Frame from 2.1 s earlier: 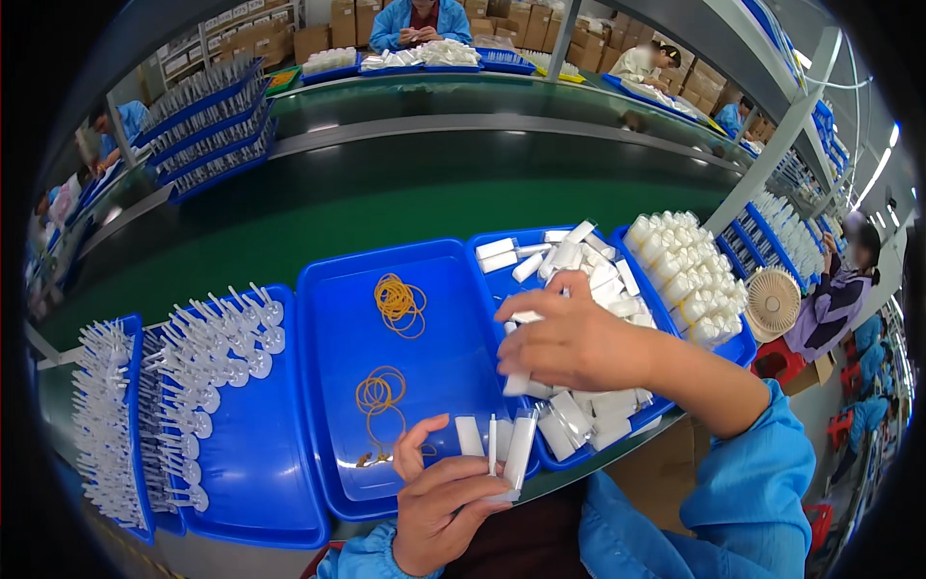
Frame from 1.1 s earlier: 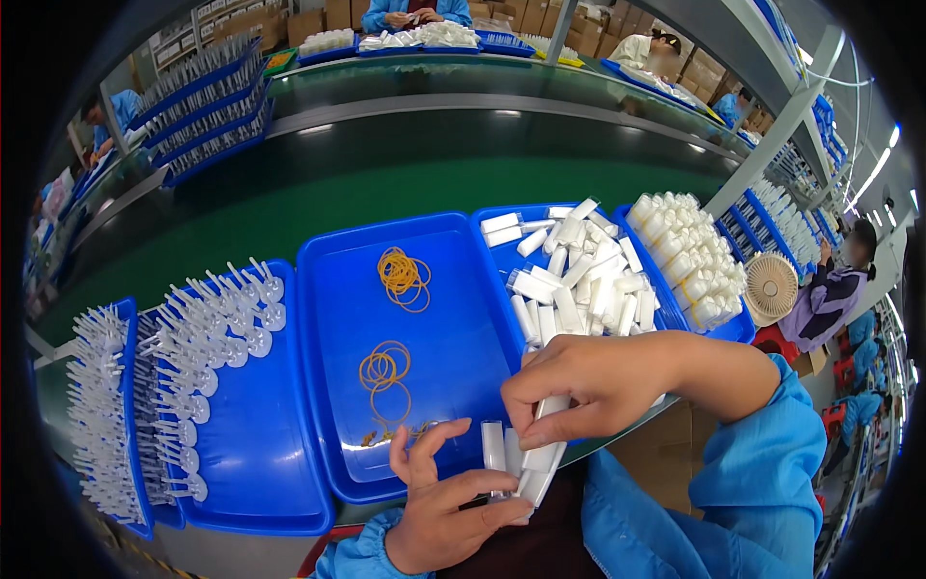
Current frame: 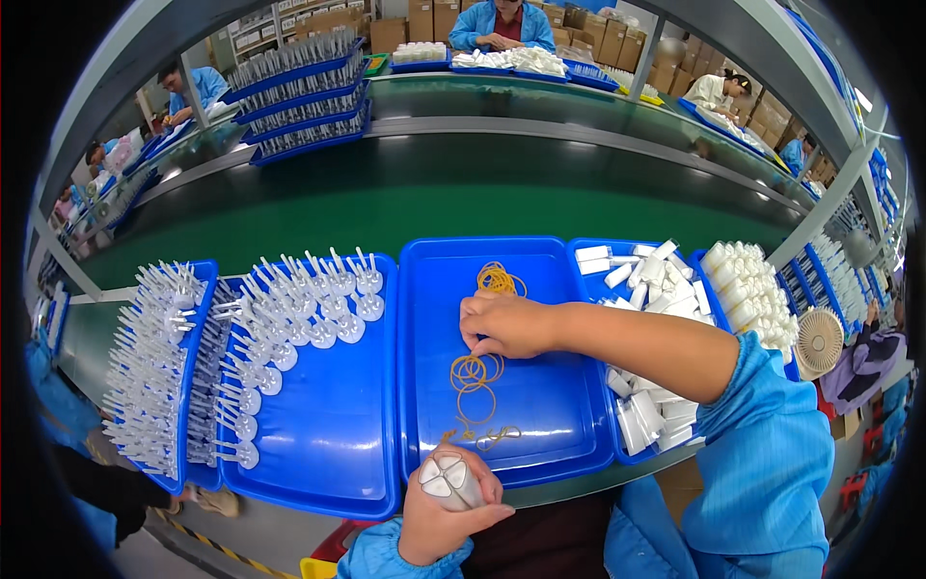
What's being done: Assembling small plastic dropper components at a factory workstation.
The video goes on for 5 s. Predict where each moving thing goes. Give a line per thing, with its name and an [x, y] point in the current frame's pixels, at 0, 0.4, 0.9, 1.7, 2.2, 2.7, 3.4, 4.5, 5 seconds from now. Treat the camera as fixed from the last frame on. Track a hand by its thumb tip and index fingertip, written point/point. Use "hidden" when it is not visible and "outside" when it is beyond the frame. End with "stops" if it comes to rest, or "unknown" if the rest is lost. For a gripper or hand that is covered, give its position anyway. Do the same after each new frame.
clear pronged base with white tubes: [450, 482] [459, 465] [554, 473] [700, 423] [813, 346] [793, 351] hidden hidden hidden
yellow rubber band: [476, 402] [528, 440] [528, 540] [677, 419] hidden hidden hidden hidden hidden
clear pronged base: hidden hidden hidden hidden hidden hidden [560, 467] [591, 470] [587, 504]
white plastic tube: hidden hidden hidden hidden hidden hidden hidden [641, 391] [644, 456]
left hand: [502, 500]/[481, 475] [517, 484]/[498, 463] [562, 489]/[500, 384] [512, 508]/[504, 424] [321, 355]/[313, 329] [275, 333]/[267, 315] [556, 475]/[549, 452] [587, 470]/[598, 463] [584, 516]/[595, 517]
right hand: [477, 354]/[473, 342] [532, 425]/[524, 415] outside/[572, 568] [703, 432]/[716, 399] [810, 341]/[820, 338] [795, 343]/[803, 343] [653, 321]/[649, 304] [636, 395]/[624, 373] [635, 463]/[632, 449]

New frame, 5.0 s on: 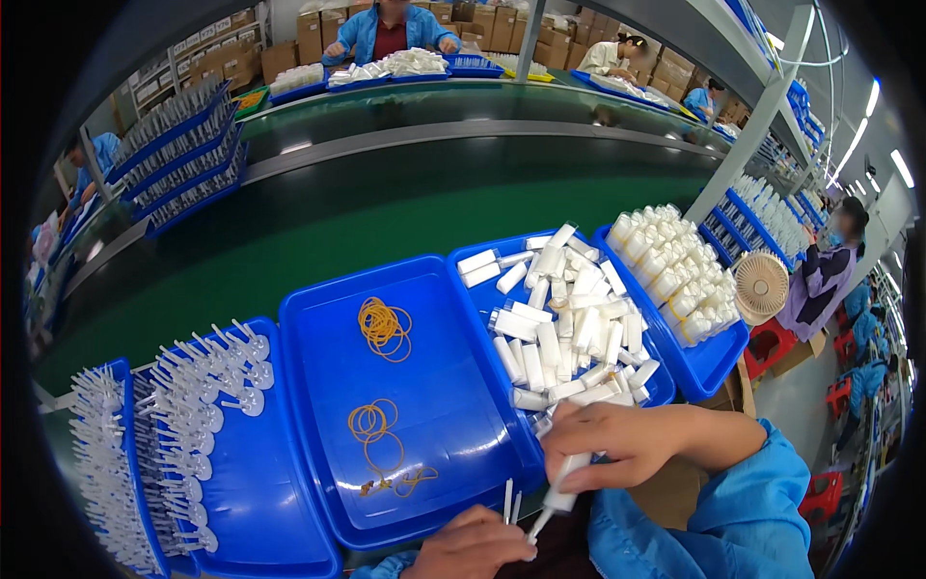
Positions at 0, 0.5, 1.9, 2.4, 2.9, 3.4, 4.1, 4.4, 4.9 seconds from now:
clear pronged base: [518, 538] [479, 514] [515, 512] [504, 544] [468, 527] [498, 508] [527, 520] [505, 543] [478, 515]
white plastic tube: [569, 481] [501, 472] [543, 481] [538, 517] [498, 491] [526, 476] [559, 497] hidden hidden
white plastic tube: hidden hidden [539, 446] [520, 512] [484, 483] [511, 465] hidden hidden hidden
white plastic tube: hidden hidden [518, 329] [518, 329] [517, 365] [515, 405] [542, 473] [521, 510] [491, 476]
white plastic tube: hidden hidden hidden hidden hidden [516, 334] [516, 334] [516, 334] [505, 368]
left hand: [519, 550]/[529, 551] [480, 520]/[468, 509] [518, 521]/[519, 516] [507, 542]/[489, 523] [473, 527]/[461, 513] [501, 513]/[504, 505] [522, 529]/[522, 525] [510, 536]/[485, 516] [486, 519]/[476, 502]
right hand: [560, 490]/[554, 474] [504, 403]/[492, 364] [537, 428]/[537, 423] [518, 506]/[516, 490] [513, 306]/[500, 288] [502, 390]/[480, 386] [538, 478]/[532, 460] [519, 514]/[508, 493] [499, 307]/[490, 280]

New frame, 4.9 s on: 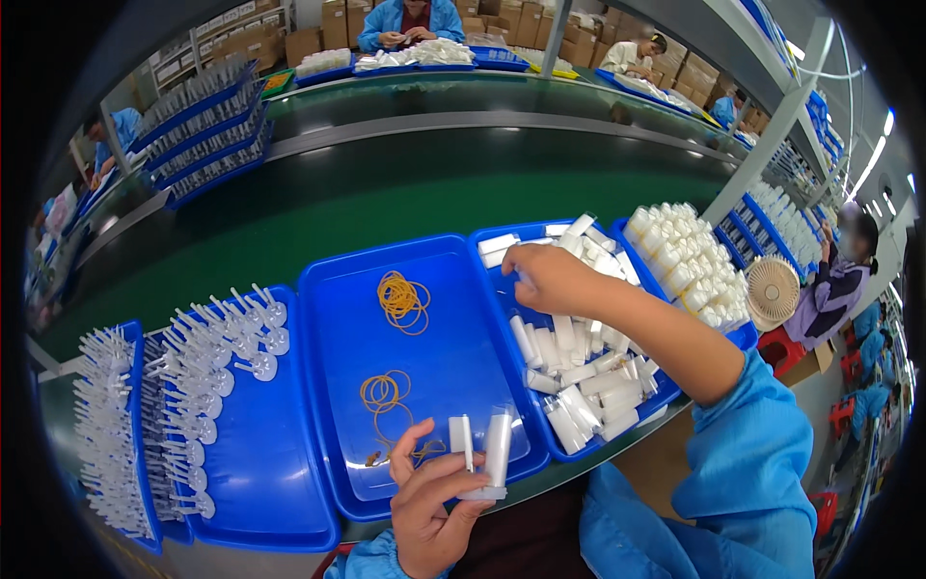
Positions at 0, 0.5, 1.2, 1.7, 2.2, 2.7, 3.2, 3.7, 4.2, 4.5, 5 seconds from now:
clear pronged base: [482, 491] [503, 485] [510, 500] [504, 513] [406, 529] [337, 497] [436, 496] [429, 499] [489, 464] [487, 464] [667, 366]
white plastic tube: [498, 449] [524, 446] [536, 461] hidden hidden hidden hidden hidden hidden hidden hidden
white plastic tube: [516, 343] [503, 376] [520, 408] [510, 481] hidden hidden hidden hidden hidden hidden hidden
yellow rubber band: [394, 423] [394, 423] [394, 423] [394, 423] [394, 423] [370, 441] [451, 443] [474, 483] [471, 461] [470, 465] [665, 357]
left hand: [489, 496]/[480, 477] [507, 492]/[514, 477] [519, 507]/[528, 494] [514, 513]/[453, 485] [452, 546]/[434, 502] [387, 495]/[358, 480] [469, 497]/[364, 421] [467, 490]/[332, 416] [502, 515]/[402, 408] [508, 499]/[435, 397] outside/[438, 491]
right hand: [512, 289]/[505, 263] [482, 353]/[464, 353] [505, 400]/[512, 385] [497, 479]/[496, 467] [393, 429]/[380, 422] [388, 438]/[382, 429] [520, 412]/[505, 440] [544, 468]/[490, 425] [488, 494]/[488, 446] [493, 512]/[484, 471] [666, 394]/[694, 361]

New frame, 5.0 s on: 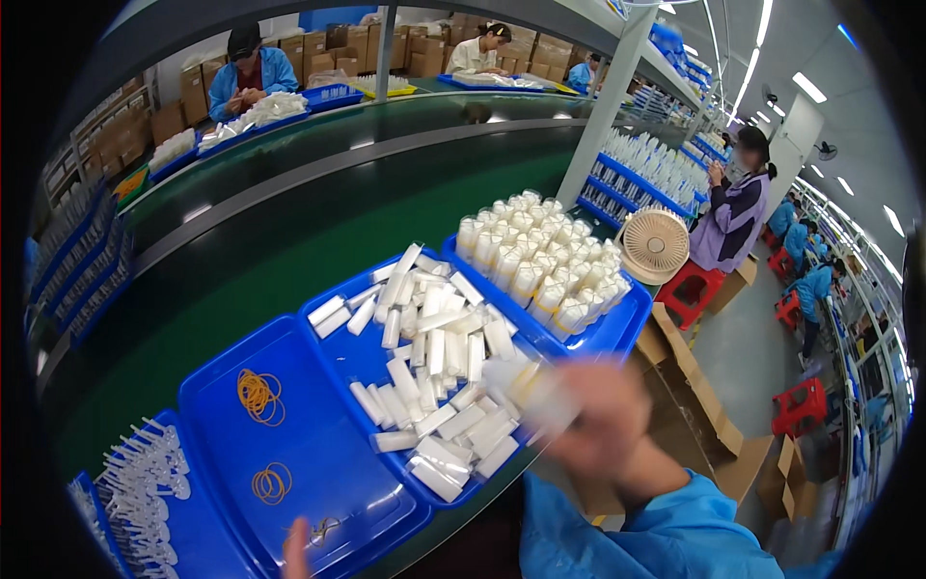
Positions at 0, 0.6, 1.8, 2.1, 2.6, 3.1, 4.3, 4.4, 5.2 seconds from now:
clear pronged base: [527, 394] [648, 272] hidden hidden hidden hidden hidden hidden hidden
clear pronged base: hidden hidden [366, 566] [378, 559] [395, 553] [383, 554] [361, 545] [362, 544] [381, 549]
white plastic tube: hidden hidden [368, 444] [383, 467] [404, 480] [380, 526] [375, 515] [375, 515] hidden
white plastic tube: [326, 310] [326, 310] [326, 310] [326, 310] [326, 310] [326, 310] [344, 461] [346, 462] [359, 521]
left hand: outside/[302, 567] [178, 537]/[156, 504] [369, 569]/[359, 560] [379, 555]/[378, 551] [401, 557]/[404, 557] [385, 551]/[365, 541] [362, 543]/[359, 534] [363, 541]/[359, 532] [382, 547]/[363, 539]
right hand: [540, 419]/[554, 384] [642, 269]/[647, 267] [373, 459]/[344, 447] [387, 482]/[371, 472] [395, 492]/[383, 491] [380, 536]/[364, 527] [350, 464]/[347, 454] [354, 468]/[351, 456] [373, 518]/[347, 486]

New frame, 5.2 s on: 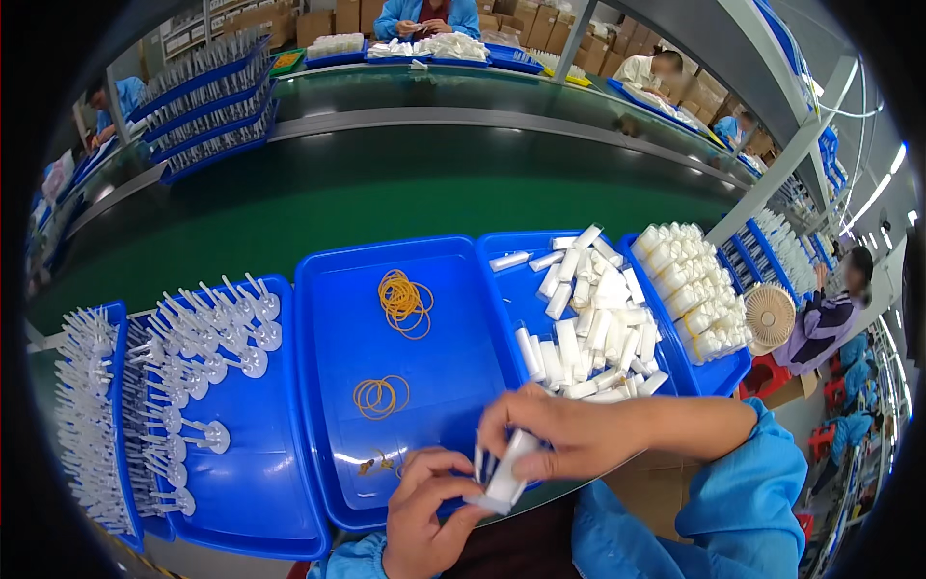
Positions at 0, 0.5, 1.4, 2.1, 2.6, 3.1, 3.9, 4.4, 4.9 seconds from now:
clear pronged base: [488, 502] [460, 504] [522, 541] [484, 507] [481, 507] [497, 513] [496, 554] [399, 536] [348, 499]
white plastic tube: [512, 468] [493, 466] [563, 522] hidden hidden hidden hidden hidden hidden
white plastic tube: [509, 261] [514, 263] [585, 477] [509, 465] [511, 467] [531, 478] hidden hidden hidden
white plastic tube: hidden hidden hidden hidden [516, 323] [517, 430] [510, 529] hidden hidden
yellow rubber band: hidden hidden hidden hidden hidden [374, 398] [374, 398] [374, 398] [402, 452]
left hand: [487, 501]/[474, 488] [461, 502]/[447, 480] [515, 543]/[521, 544] [487, 514]/[480, 499] [492, 511]/[487, 501] [503, 518]/[499, 506] [509, 567]/[429, 478] [447, 557]/[423, 510] [413, 497]/[378, 476]
right hand: [511, 467]/[493, 429] [520, 275]/[505, 257] [582, 503]/[564, 489] [556, 272]/[544, 254] [528, 336]/[512, 314] [536, 430]/[516, 417] [510, 548]/[507, 531] [365, 397]/[353, 378] [399, 439]/[405, 428]

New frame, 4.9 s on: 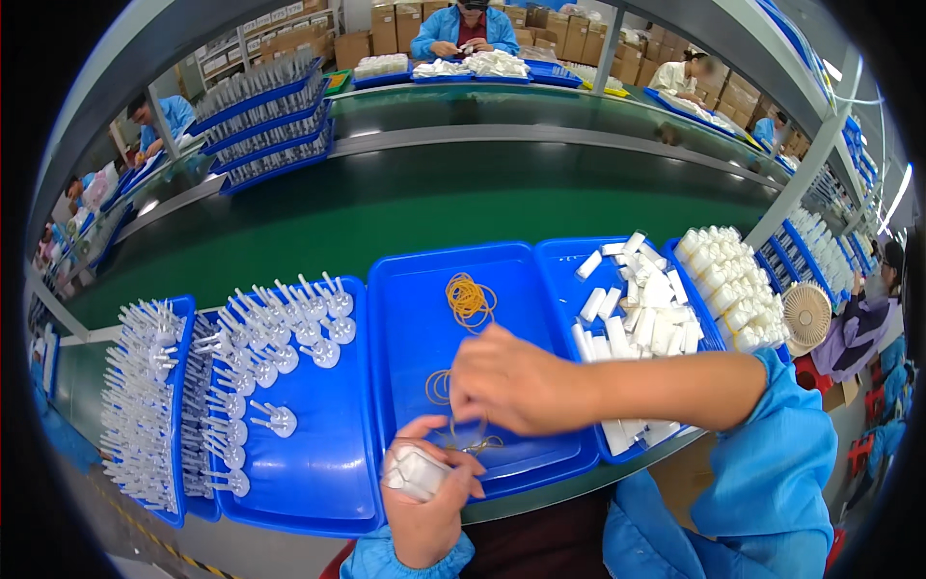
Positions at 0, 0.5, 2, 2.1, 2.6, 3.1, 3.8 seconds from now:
clear pronged base: [415, 473] [558, 503] [757, 358] stops
yellow rubber band: [467, 431] [589, 459] [747, 356] [748, 357] hidden hidden hidden
clear pronged base: [281, 421] [281, 421] [281, 421] [281, 421] [308, 370] [434, 498] [575, 495]
white plastic tube: hidden hidden hidden hidden hidden [639, 390] [622, 417]
left hand: [475, 475]/[443, 455] [556, 500]/[530, 451] [276, 442]/[268, 417] [280, 443]/[278, 427] [307, 387]/[306, 371] [406, 501]/[398, 485] [564, 498]/[568, 491]
right hand: [466, 420]/[472, 409] [670, 463]/[640, 463] [746, 368]/[767, 344] [751, 367]/[774, 341] [606, 335]/[618, 317] [628, 397]/[619, 366] [623, 413]/[610, 398]

